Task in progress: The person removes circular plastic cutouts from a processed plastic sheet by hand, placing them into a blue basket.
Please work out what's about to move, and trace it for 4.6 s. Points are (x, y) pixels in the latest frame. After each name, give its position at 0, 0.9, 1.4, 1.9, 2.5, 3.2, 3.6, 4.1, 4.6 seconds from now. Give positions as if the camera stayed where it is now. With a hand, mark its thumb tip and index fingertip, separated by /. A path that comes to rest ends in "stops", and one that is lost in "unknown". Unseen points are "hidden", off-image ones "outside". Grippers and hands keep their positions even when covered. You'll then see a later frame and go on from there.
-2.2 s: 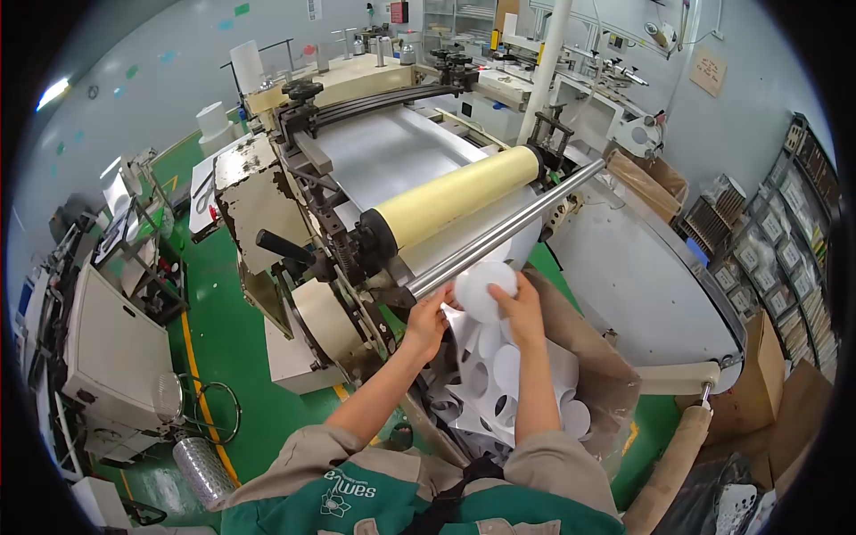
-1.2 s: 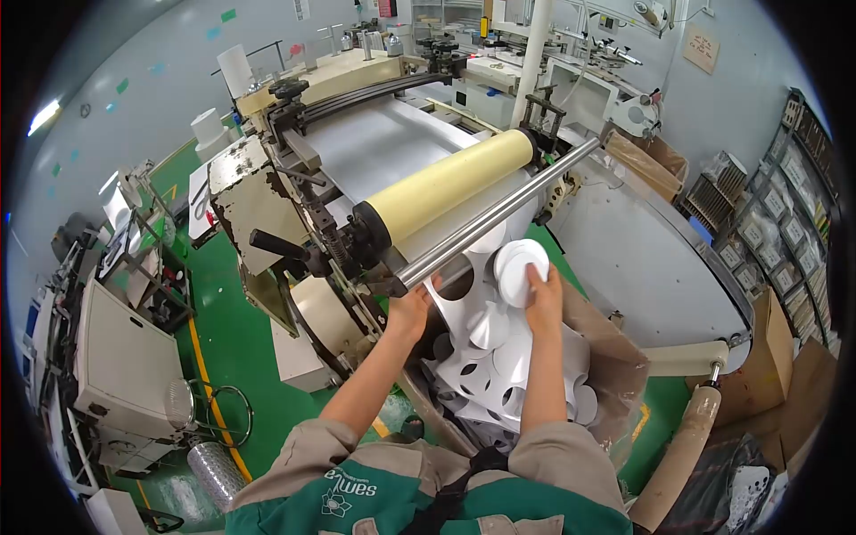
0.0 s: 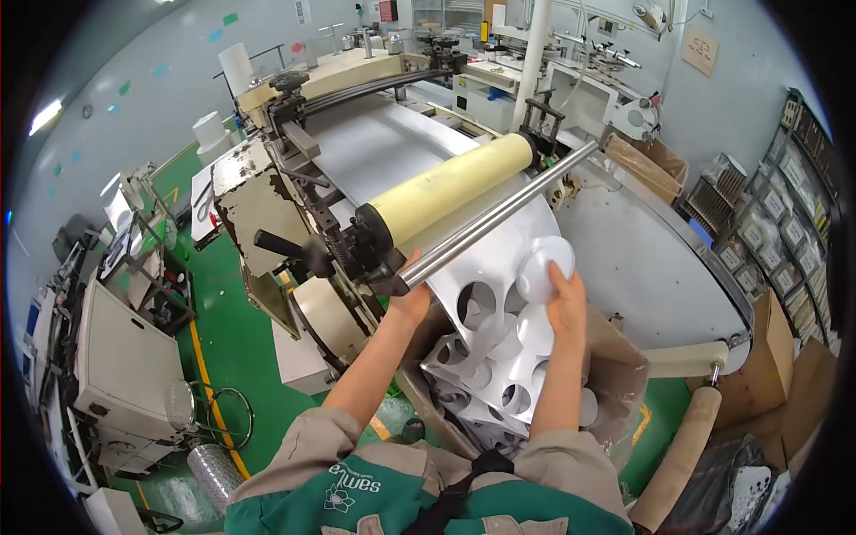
stack of white plastic discs: (544, 269) (494, 262) (478, 282) (476, 282) (499, 263) (535, 268) (471, 272) (532, 271) (466, 276)
white plastic sheet with round holes: (492, 288) (499, 306) (502, 314) (502, 319) (491, 302) (495, 296) (487, 310) (493, 294) (478, 314)
left hand: (418, 252)/(429, 248) (421, 259)/(435, 250) (445, 289)/(456, 291) (453, 287)/(459, 281) (417, 250)/(433, 240) (405, 253)/(417, 246) (438, 281)/(445, 277) (413, 261)/(424, 254) (434, 272)/(449, 268)
right hand: (555, 264)/(553, 254) (501, 261)/(499, 251) (489, 279)/(487, 264) (478, 276)/(479, 266) (507, 257)/(508, 243) (546, 259)/(538, 249) (476, 265)/(474, 259) (550, 263)/(540, 253) (472, 266)/(469, 263)

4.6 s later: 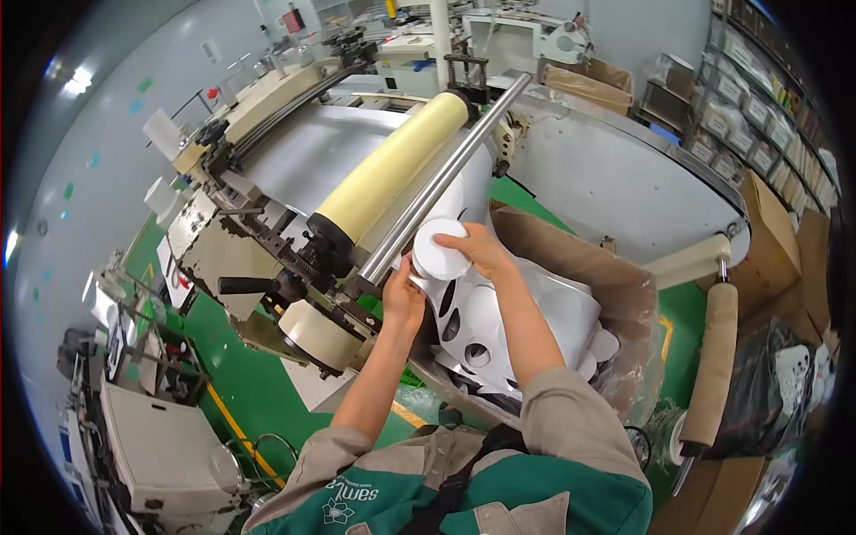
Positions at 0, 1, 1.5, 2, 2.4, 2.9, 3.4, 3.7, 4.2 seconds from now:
stack of white plastic discs: (441, 249) (519, 522) (519, 522) hidden hidden hidden hidden hidden hidden
stack of white plastic discs: hidden hidden hidden hidden (596, 310) (559, 300) (538, 298) (582, 275) (574, 264)
white plastic sheet with round holes: (461, 284) (457, 262) (451, 252) (492, 254) (496, 240) (492, 244) (483, 253) (482, 264) (464, 261)
left hand: (403, 257)/(417, 248) (410, 235)/(414, 227) (417, 229)/(419, 216) (498, 313)/(488, 329) (469, 283)/(467, 280) (484, 302)/(485, 302) (491, 307)/(491, 303) (428, 273)/(426, 267) (427, 268)/(423, 260)
right hand: (438, 238)/(435, 236) outside outside (564, 428)/(576, 415) (611, 305)/(602, 294) (561, 293)/(556, 272) (545, 299)/(546, 274) (586, 273)/(575, 267) (581, 262)/(573, 259)

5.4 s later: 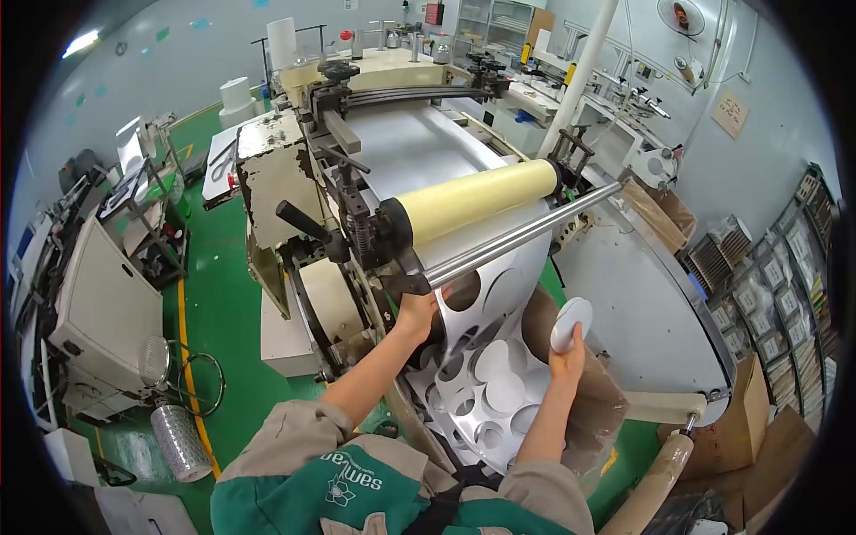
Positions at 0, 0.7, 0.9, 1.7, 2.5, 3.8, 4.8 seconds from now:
stack of white plastic discs: (571, 324) (485, 293) (551, 319) (527, 308) (534, 353) (539, 344) (474, 301)
white plastic sheet with round holes: (484, 288) (515, 265) (495, 282) (505, 285) (515, 297) (503, 300) (512, 276)
left hand: (436, 274)/(442, 270) (451, 287)/(462, 286) (451, 283)/(452, 276) (449, 308)/(470, 293) (447, 292)/(451, 292) (449, 284)/(452, 283) (447, 300)/(454, 294)
right hand: (580, 326)/(575, 318) (491, 288)/(489, 277) (559, 317)/(562, 306) (537, 307)/(536, 288) (548, 353)/(549, 344) (544, 348)/(543, 339) (476, 299)/(475, 286)

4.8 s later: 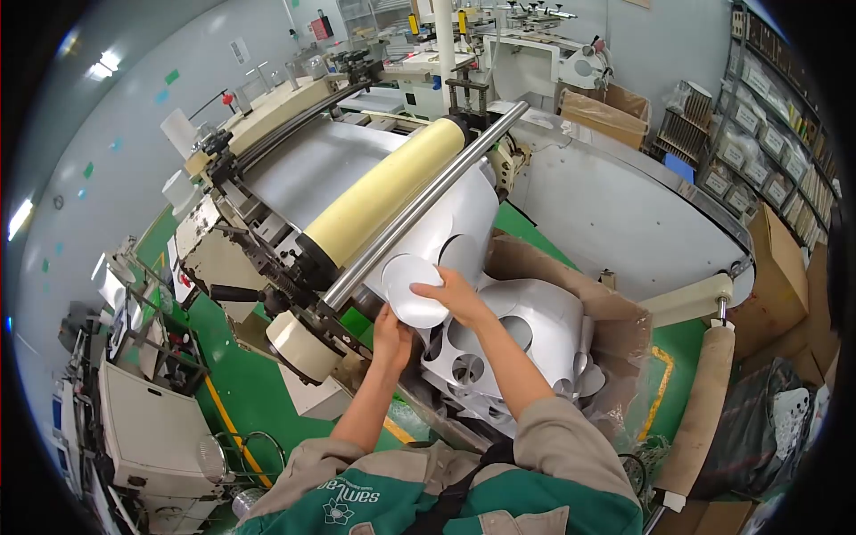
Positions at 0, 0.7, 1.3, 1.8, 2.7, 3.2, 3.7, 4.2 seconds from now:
stack of white plastic discs: (416, 290) (496, 291) (490, 289) (440, 289) (434, 281) (432, 263) (493, 267) (414, 275)
white plastic sheet with round holes: (448, 247) (439, 259) (439, 256) (461, 247) (461, 243) (448, 302) (449, 276) (452, 248)
left hand: (394, 300)/(401, 291) (376, 279)/(383, 274) (367, 274)/(373, 265) (404, 304)/(412, 295) (395, 294)/(408, 286) (367, 271)/(386, 258) (365, 281)/(381, 270) (384, 286)/(397, 277)
right hand: (414, 288)/(414, 276) (503, 289)/(497, 281) (494, 285)/(489, 276) (445, 287)/(441, 280) (437, 276)/(436, 271) (430, 256)/(431, 241) (501, 256)/(489, 251) (410, 267)/(412, 254)

